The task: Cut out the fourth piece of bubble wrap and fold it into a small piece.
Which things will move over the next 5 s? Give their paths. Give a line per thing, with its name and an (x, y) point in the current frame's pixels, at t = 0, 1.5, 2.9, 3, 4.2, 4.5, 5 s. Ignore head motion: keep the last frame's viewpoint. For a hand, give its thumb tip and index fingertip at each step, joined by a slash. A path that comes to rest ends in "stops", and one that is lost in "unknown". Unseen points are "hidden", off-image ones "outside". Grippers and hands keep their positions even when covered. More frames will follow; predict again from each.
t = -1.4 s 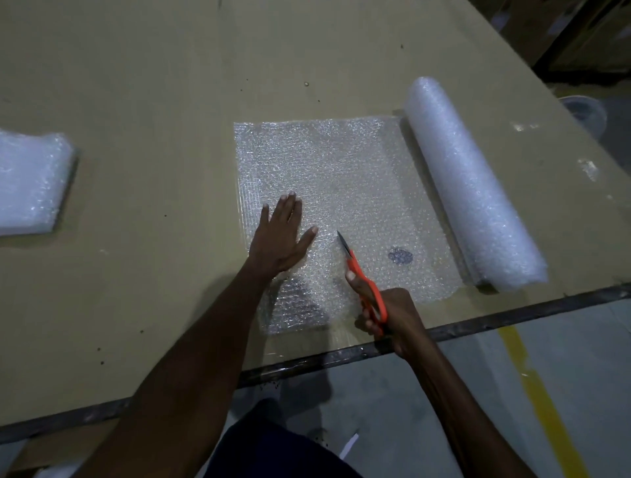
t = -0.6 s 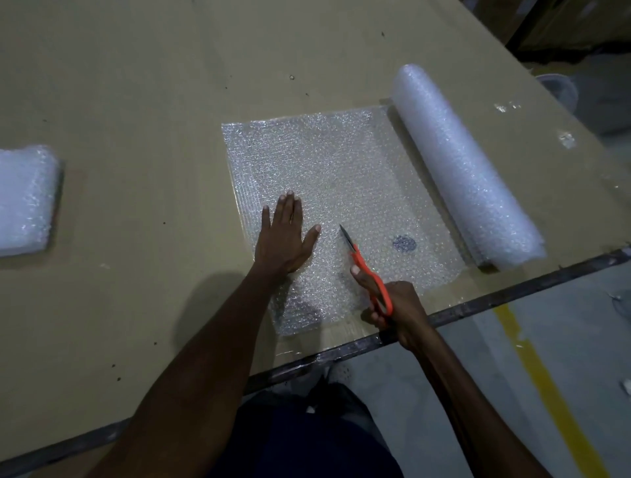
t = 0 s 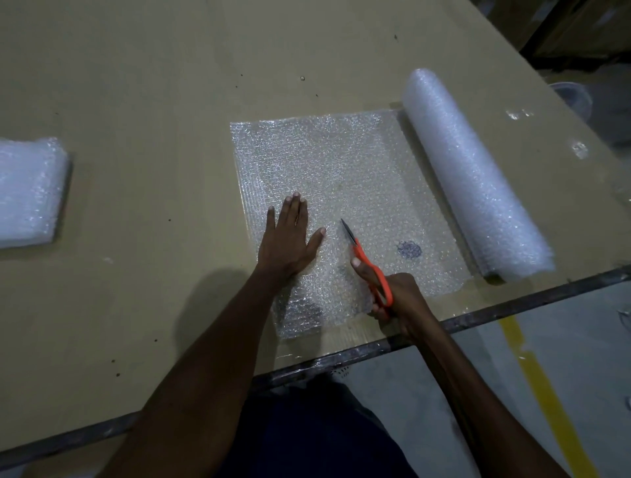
orange-handled scissors: (367, 264) (356, 237) (348, 216) (347, 216) (340, 201) (338, 196) (338, 189)
left hand: (321, 230)/(301, 202) (322, 232)/(301, 203) (307, 197)/(290, 171) (307, 197)/(290, 171) (307, 199)/(289, 171) (307, 199)/(289, 172) (298, 173)/(281, 151)
right hand: (352, 262)/(368, 293) (340, 233)/(356, 262) (332, 214)/(346, 241) (332, 214)/(346, 241) (324, 199)/(337, 227) (323, 192)/(337, 221) (323, 188)/(339, 215)

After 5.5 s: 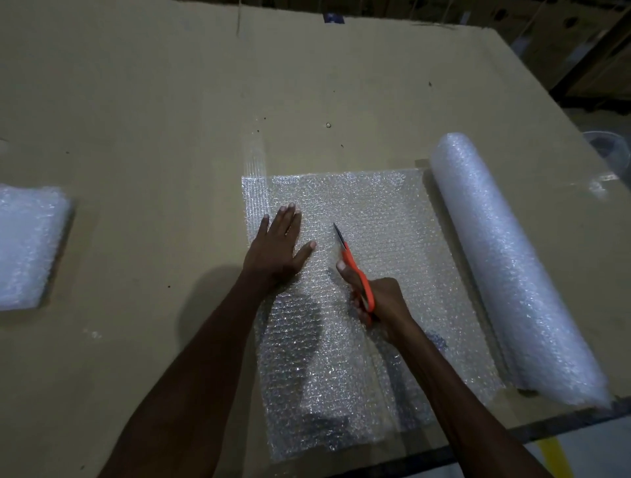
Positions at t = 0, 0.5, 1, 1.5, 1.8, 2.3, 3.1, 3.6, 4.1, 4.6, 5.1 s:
orange-handled scissors: (354, 268) (352, 265) (348, 256) (346, 251) (344, 246) (344, 245) (338, 233) (338, 233) (334, 226) (333, 223) (331, 219)
left hand: (312, 242)/(296, 211) (310, 245)/(295, 214) (310, 248)/(295, 216) (309, 251)/(293, 220) (310, 253)/(294, 222) (313, 258)/(293, 224) (306, 231)/(287, 199) (304, 233)/(286, 200) (305, 236)/(285, 204) stops
right hand: (338, 266)/(352, 297) (334, 262)/(348, 294) (332, 253)/(343, 283) (331, 247)/(343, 279) (328, 242)/(342, 273) (327, 241)/(338, 272) (324, 231)/(336, 261) (321, 231)/(333, 258) (318, 225)/(328, 251) (318, 222)/(328, 245) (316, 219)/(326, 243)

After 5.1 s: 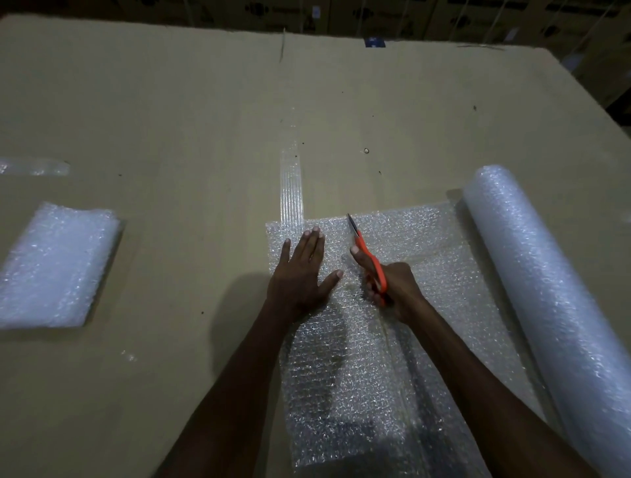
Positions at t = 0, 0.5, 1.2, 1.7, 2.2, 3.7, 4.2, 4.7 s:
orange-handled scissors: (368, 252) (376, 258) (388, 277) (381, 279) (393, 282) stops
cut piece of bubble wrap: hidden (340, 346) (327, 367) (314, 352) (293, 336) (242, 367) (241, 335) (246, 271)
left hand: (337, 271)/(319, 236) (335, 271)/(317, 235) (335, 361)/(315, 325) (320, 372)/(302, 320) (288, 387)/(273, 345) outside/(226, 463) (202, 385)/(201, 377) (199, 246)/(202, 241)
right hand: (352, 253)/(361, 278) (361, 267)/(374, 289) (394, 320)/(406, 325) (390, 343)/(392, 343) (301, 397)/(320, 356) (286, 465)/(283, 463) (295, 387)/(292, 388) (294, 254)/(295, 252)

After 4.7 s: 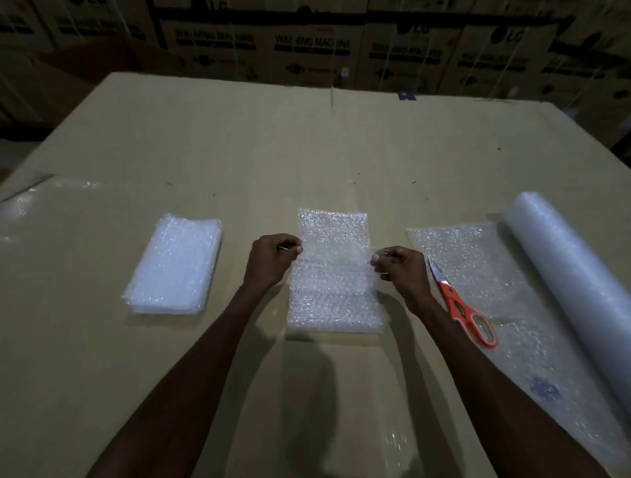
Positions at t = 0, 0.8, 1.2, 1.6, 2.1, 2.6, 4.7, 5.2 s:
cut piece of bubble wrap: (334, 273) (329, 258) (330, 251) (330, 255) (331, 253) (331, 253) (349, 247) (353, 251)
left hand: (297, 251)/(299, 246) (299, 211)/(300, 210) (317, 242)/(315, 230) (319, 261)/(314, 245) (308, 258)/(302, 248) (315, 299)/(313, 289) (325, 255)/(317, 259) (332, 244)/(322, 251)
right hand: (374, 259)/(375, 258) (360, 218)/(365, 217) (344, 234)/(345, 227) (330, 262)/(337, 246) (340, 266)/(356, 241) (350, 300)/(348, 293) (347, 250)/(353, 237) (376, 244)/(384, 243)

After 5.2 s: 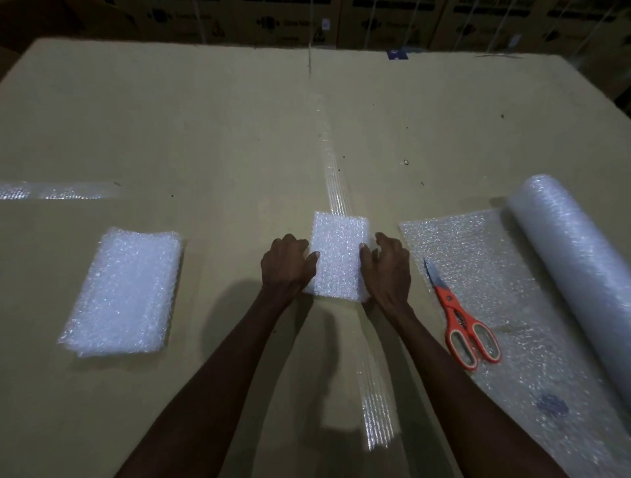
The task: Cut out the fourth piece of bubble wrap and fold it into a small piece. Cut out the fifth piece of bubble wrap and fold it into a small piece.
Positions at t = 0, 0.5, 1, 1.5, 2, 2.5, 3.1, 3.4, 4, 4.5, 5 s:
roll of bubble wrap: (580, 266) (580, 266) (580, 266) (580, 266) (580, 266) (580, 266) (580, 266) (580, 266) (580, 266) (580, 266) outside
cut piece of bubble wrap: (338, 255) (330, 253) (323, 273) (243, 287) (139, 261) (146, 281) (153, 285) (146, 286) (135, 273) stops
left hand: (314, 250)/(302, 257) (320, 256)/(308, 255) (296, 292)/(292, 278) (199, 298)/(198, 281) (82, 271)/(80, 263) (87, 274)/(76, 255) (110, 297)/(118, 266) (97, 297)/(111, 260) (250, 307)/(246, 270) (512, 355)/(479, 312) (503, 366)/(465, 305)
right hand: (364, 247)/(374, 243) (348, 244)/(346, 241) (351, 271)/(348, 258) (265, 296)/(272, 278) (143, 268)/(159, 260) (149, 268)/(173, 259) (118, 301)/(151, 258) (127, 295)/(151, 255) (292, 301)/(309, 265) (534, 335)/(531, 308) (584, 365)/(589, 308)

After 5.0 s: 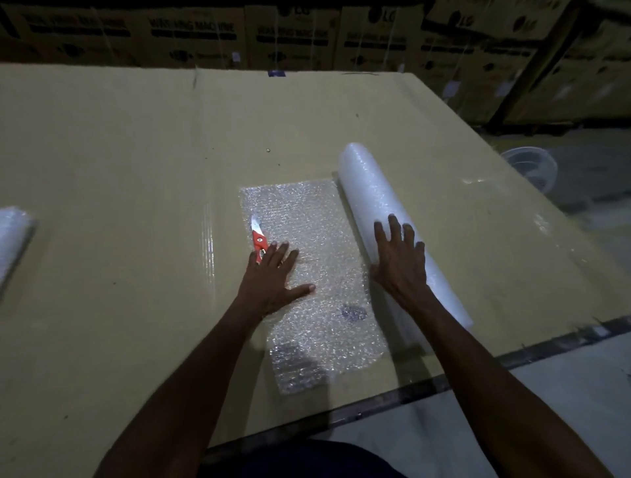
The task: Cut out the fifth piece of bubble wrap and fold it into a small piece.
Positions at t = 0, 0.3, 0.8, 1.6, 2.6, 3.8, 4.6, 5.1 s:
orange-handled scissors: (259, 241) (259, 241) (259, 241) (259, 241) (191, 248) outside (254, 448) (257, 443)
roll of bubble wrap: (396, 237) (349, 247) (320, 256) (336, 264) stops
left hand: (312, 285)/(295, 249) (248, 290)/(242, 250) (206, 293)/(210, 254) (164, 317)/(149, 288) (131, 306)/(133, 271) (209, 348)/(201, 307) (203, 342)/(195, 301) (204, 341)/(194, 302)
right hand: (384, 282)/(384, 237) (340, 272)/(354, 223) (308, 286)/(327, 238) (222, 295)/(239, 258) (170, 255)/(179, 259) outside (219, 469)/outside (221, 466)/outside

